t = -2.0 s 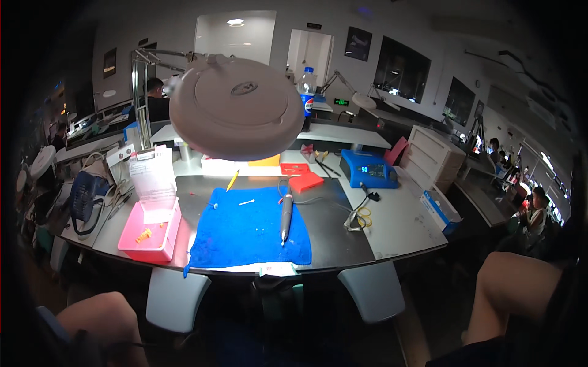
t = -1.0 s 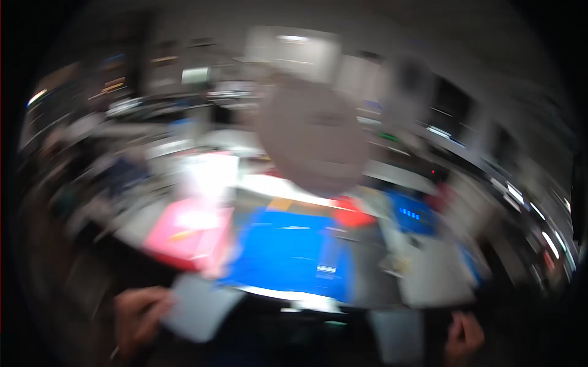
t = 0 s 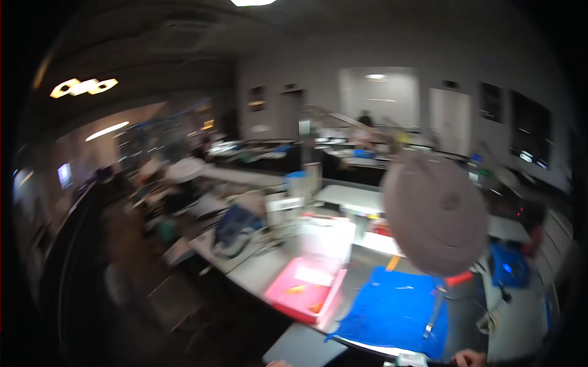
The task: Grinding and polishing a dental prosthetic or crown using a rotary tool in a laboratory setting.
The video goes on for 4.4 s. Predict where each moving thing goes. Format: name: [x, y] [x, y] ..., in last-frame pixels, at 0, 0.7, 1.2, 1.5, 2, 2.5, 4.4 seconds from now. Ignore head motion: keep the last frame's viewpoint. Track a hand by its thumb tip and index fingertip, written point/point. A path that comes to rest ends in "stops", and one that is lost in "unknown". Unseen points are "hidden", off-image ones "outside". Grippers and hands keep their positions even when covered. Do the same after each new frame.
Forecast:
pink plastic tray with work order: [306, 287] [306, 287] [306, 287] [306, 287] [306, 287] [306, 287] [317, 273]
left hand: outside outside [272, 285]/[280, 284] [299, 286]/[305, 284] [301, 317]/[297, 334] [306, 285]/[312, 283] [300, 293]/[299, 287]
right hand: [464, 359]/[459, 362] [476, 347]/[472, 357] [463, 292]/[465, 292] [413, 283]/[416, 283] [398, 288]/[400, 290] [402, 293]/[406, 292] [353, 269]/[351, 263]

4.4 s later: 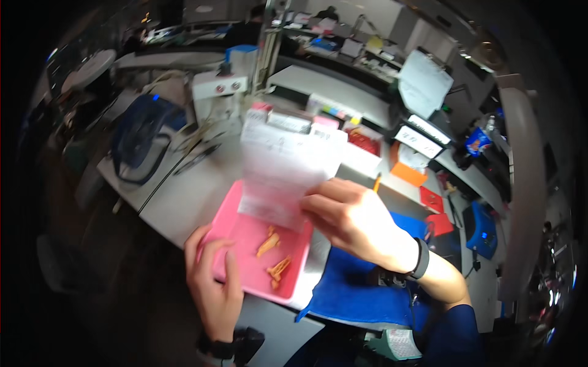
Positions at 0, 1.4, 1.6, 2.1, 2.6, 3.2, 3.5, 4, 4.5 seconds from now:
pink plastic tray with work order: [260, 243] [250, 236] [212, 226] [225, 236] stops
dusty black tray with work order: [425, 122] [398, 168] [364, 233] [353, 280] [345, 270] stops
small ivory dental crown: hidden hidden [328, 261] [328, 261] [328, 279] [328, 301] [348, 319] [370, 321] [370, 317]
left hand: [229, 256]/[226, 246] [240, 287]/[228, 277] [206, 269]/[194, 260] [296, 329]/[305, 325] [292, 325]/[297, 323] [305, 332]/[308, 330] [319, 334]/[311, 315] [354, 326]/[348, 312] [356, 322]/[351, 309]
right hand: [314, 214]/[312, 204] [430, 209]/[431, 206] [393, 284]/[401, 271] [387, 299]/[394, 280] [322, 300]/[319, 289] [335, 308]/[335, 295] [350, 331]/[348, 313] [366, 338]/[365, 313] [365, 336]/[365, 307]

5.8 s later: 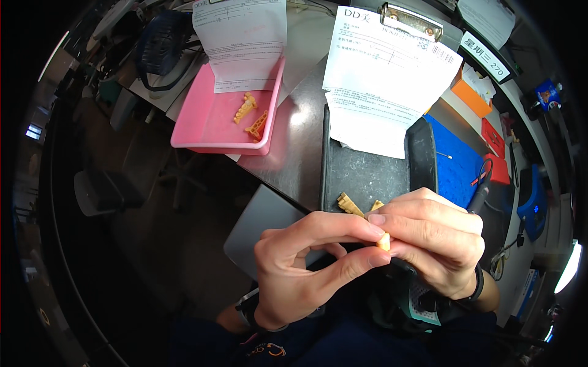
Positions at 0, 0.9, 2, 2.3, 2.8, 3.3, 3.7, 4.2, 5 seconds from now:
black labeled tray with work order: [486, 54] [485, 47] hidden hidden [453, 236] [236, 83] [240, 73] [238, 60] [238, 60]
small ivory dental crown: [384, 241] hidden hidden hidden hidden hidden hidden hidden [395, 256]
gray rotary handpiece: [481, 196] [481, 196] hidden hidden hidden hidden hidden hidden [460, 198]
left hand: [379, 256]/[365, 229] [375, 261]/[383, 253] [330, 238]/[336, 236] [335, 239]/[337, 238] [310, 228]/[313, 218] [228, 236]/[223, 226] [212, 195]/[208, 182] [229, 102]/[236, 98] [393, 256]/[399, 241]
right hand: [374, 251]/[378, 220] [495, 70]/[505, 66] [489, 261]/[496, 254] [486, 259]/[499, 254] [481, 275]/[491, 268] [266, 99]/[289, 77] [272, 113]/[277, 102] [395, 222]/[393, 210] [456, 197]/[461, 210]

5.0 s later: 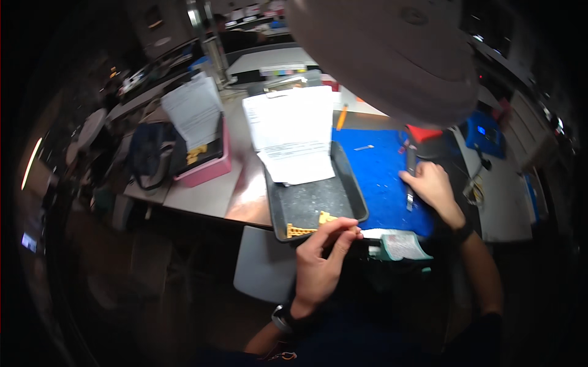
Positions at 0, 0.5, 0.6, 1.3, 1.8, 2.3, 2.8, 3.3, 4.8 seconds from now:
small ivory dental crown: [356, 231] hidden hidden hidden [397, 229] [403, 222] [400, 223] [399, 222] hidden
gray rotary handpiece: [411, 174] [426, 187] [430, 190] [458, 217] [455, 235] [458, 235] [455, 233] [456, 233] [442, 233]
left hand: [353, 232]/[354, 220] [327, 219]/[322, 209] [343, 218]/[340, 206] [398, 226]/[402, 216] [394, 235]/[391, 225] [397, 225]/[400, 214] [400, 231]/[396, 214] [398, 229]/[393, 217] [370, 224]/[365, 212]
right hand: [403, 174]/[417, 182] [464, 184]/[461, 197] [479, 182]/[469, 195] [445, 201]/[430, 197] [434, 221]/[420, 219] [430, 220]/[419, 215] [427, 227]/[415, 220] [426, 223]/[415, 217] [412, 220]/[399, 215]

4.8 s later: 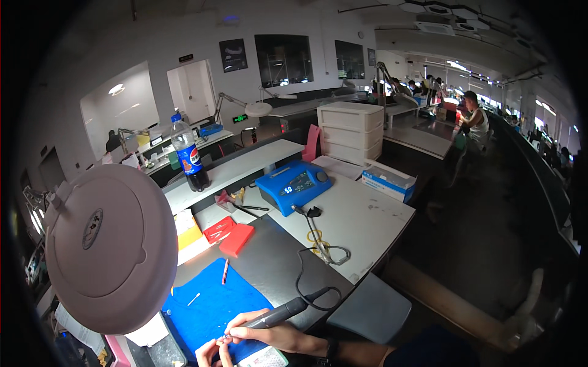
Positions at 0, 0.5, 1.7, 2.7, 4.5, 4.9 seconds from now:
gray rotary handpiece: [274, 317] [272, 316] [265, 315] [263, 318] stops
left hand: [224, 349]/[215, 343] [229, 351]/[219, 340] [229, 344]/[219, 340] [233, 343]/[220, 341] [237, 347]/[223, 344] [238, 348]/[225, 345]
right hand: [234, 333]/[227, 334] [233, 331]/[224, 332] [241, 326]/[231, 328] [242, 327]/[233, 329] [245, 334]/[241, 329] [245, 333]/[242, 329]

